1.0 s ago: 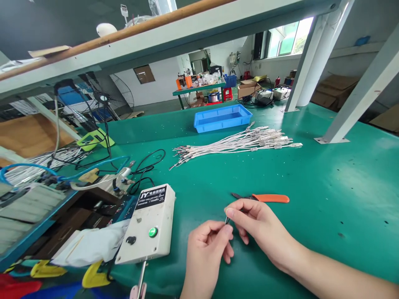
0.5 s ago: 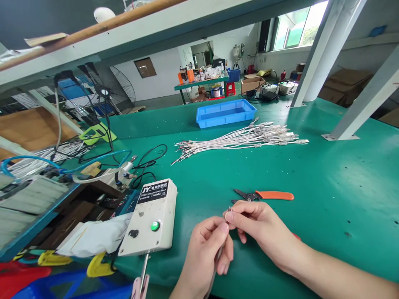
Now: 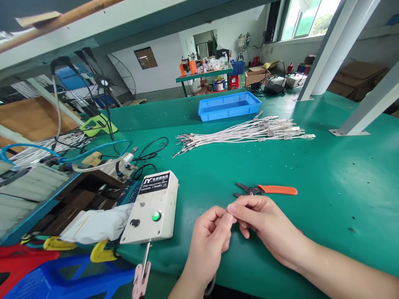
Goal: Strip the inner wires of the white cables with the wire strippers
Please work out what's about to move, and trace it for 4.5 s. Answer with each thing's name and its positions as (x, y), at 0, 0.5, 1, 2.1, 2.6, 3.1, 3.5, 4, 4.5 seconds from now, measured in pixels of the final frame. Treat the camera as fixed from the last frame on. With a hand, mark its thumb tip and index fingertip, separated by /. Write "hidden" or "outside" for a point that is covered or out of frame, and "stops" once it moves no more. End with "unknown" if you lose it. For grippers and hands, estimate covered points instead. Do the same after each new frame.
white cable with connector: (211, 284) (211, 283) (209, 282) (244, 244) hidden (387, 167) outside (382, 163) (383, 156)
left hand: (228, 213)/(232, 226) (228, 212)/(228, 229) (227, 210)/(227, 227) (239, 239)/(241, 248) unknown
right hand: (228, 205)/(231, 221) (239, 192)/(228, 212) (238, 192)/(227, 213) (235, 208)/(239, 214) unknown

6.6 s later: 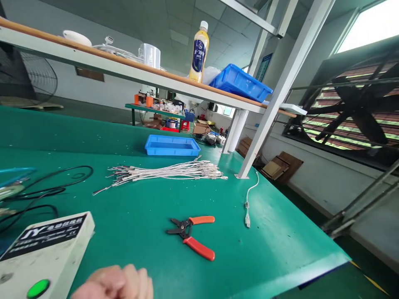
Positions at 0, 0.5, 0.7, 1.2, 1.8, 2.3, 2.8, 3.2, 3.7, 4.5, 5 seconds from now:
white cable with connector: hidden hidden hidden (164, 244) (173, 246) (159, 292) (159, 292) (159, 287) (161, 284) (163, 281) (163, 291)

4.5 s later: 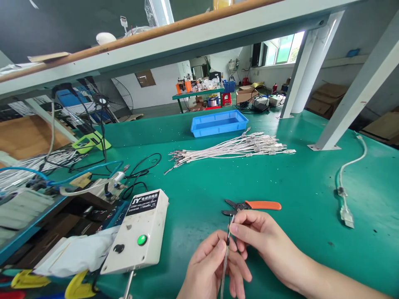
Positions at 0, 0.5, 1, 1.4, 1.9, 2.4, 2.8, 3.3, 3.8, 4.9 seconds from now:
white cable with connector: (224, 267) (226, 281) (227, 275) (221, 279) (225, 280) (220, 297) outside outside outside outside
left hand: (224, 236)/(237, 253) (231, 253)/(236, 254) (237, 244)/(233, 250) (226, 231)/(232, 248) (234, 236)/(239, 255) (230, 238)/(235, 251) (223, 233)/(226, 252) (228, 234)/(232, 253) (238, 249)/(241, 262) (227, 233)/(223, 256)
right hand: (229, 225)/(234, 235) (234, 221)/(228, 229) (229, 223)/(235, 233) (226, 226)/(232, 241) (227, 228)/(233, 241) (228, 225)/(234, 243) (230, 219)/(233, 243) (224, 230)/(231, 243) (230, 228)/(239, 243) (229, 219)/(232, 247)

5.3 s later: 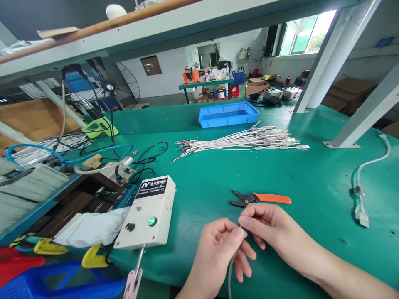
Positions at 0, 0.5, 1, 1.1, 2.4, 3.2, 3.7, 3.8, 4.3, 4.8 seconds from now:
white cable with connector: (230, 274) (231, 280) (226, 287) (226, 287) (237, 275) (239, 271) (244, 274) (242, 272) (243, 279) (237, 270)
left hand: (243, 226)/(244, 242) (245, 226)/(247, 238) (237, 221)/(237, 240) (237, 221)/(237, 240) (248, 234)/(254, 241) (249, 232)/(252, 244) (253, 238)/(252, 248) (251, 235)/(253, 247) (254, 233)/(257, 252) (245, 228)/(247, 249)
right hand: (237, 220)/(242, 232) (239, 213)/(247, 230) (240, 206)/(241, 231) (239, 208)/(242, 232) (241, 208)/(246, 224) (242, 216)/(251, 231) (241, 214)/(246, 228) (239, 218)/(246, 233) (236, 226)/(245, 238) (238, 210)/(243, 237)

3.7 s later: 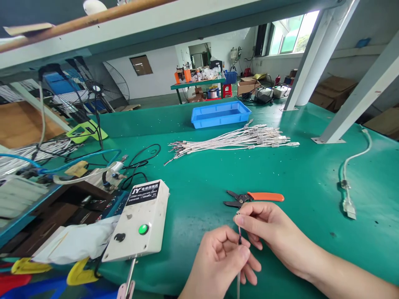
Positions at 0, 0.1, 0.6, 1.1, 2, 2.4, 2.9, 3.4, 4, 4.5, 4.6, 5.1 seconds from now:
white cable with connector: (239, 278) (237, 277) (238, 284) (233, 275) (228, 283) (228, 284) (228, 287) (233, 280) (236, 281) stops
left hand: (248, 240)/(247, 249) (245, 237)/(248, 249) (249, 235)/(252, 253) (240, 230)/(242, 251) (237, 227)/(245, 250) (238, 230)/(246, 256) (240, 229)/(243, 256) (245, 237)/(255, 249) (246, 239)/(248, 243) (245, 238)/(237, 244) (246, 238)/(238, 244) (243, 235)/(237, 245)
right hand: (235, 216)/(240, 230) (232, 221)/(241, 235) (230, 229)/(239, 240) (232, 212)/(238, 239) (231, 218)/(234, 237) (232, 216)/(233, 236) (230, 223)/(234, 239) (236, 209)/(240, 224) (239, 208)/(240, 223) (229, 236)/(239, 237) (229, 233)/(239, 237) (229, 232)/(240, 236)

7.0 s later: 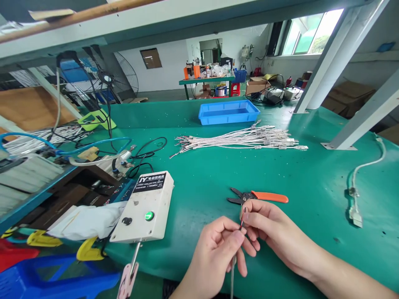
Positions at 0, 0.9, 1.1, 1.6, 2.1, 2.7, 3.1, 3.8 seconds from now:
white cable with connector: (233, 270) (230, 269) (231, 268) (231, 270) (232, 267) (230, 262) (229, 262) (222, 287)
left hand: (242, 226)/(246, 239) (235, 222)/(243, 236) (237, 222)/(244, 236) (242, 226)/(251, 241) (239, 223)/(246, 233) (233, 216)/(236, 227) (236, 218)/(236, 232) (236, 218)/(236, 232)
right hand: (238, 213)/(244, 223) (238, 211)/(242, 221) (237, 212)/(242, 222) (240, 219)/(244, 223) (237, 214)/(242, 222) (235, 219)/(240, 222) (231, 222)/(235, 230) (233, 218)/(238, 228)

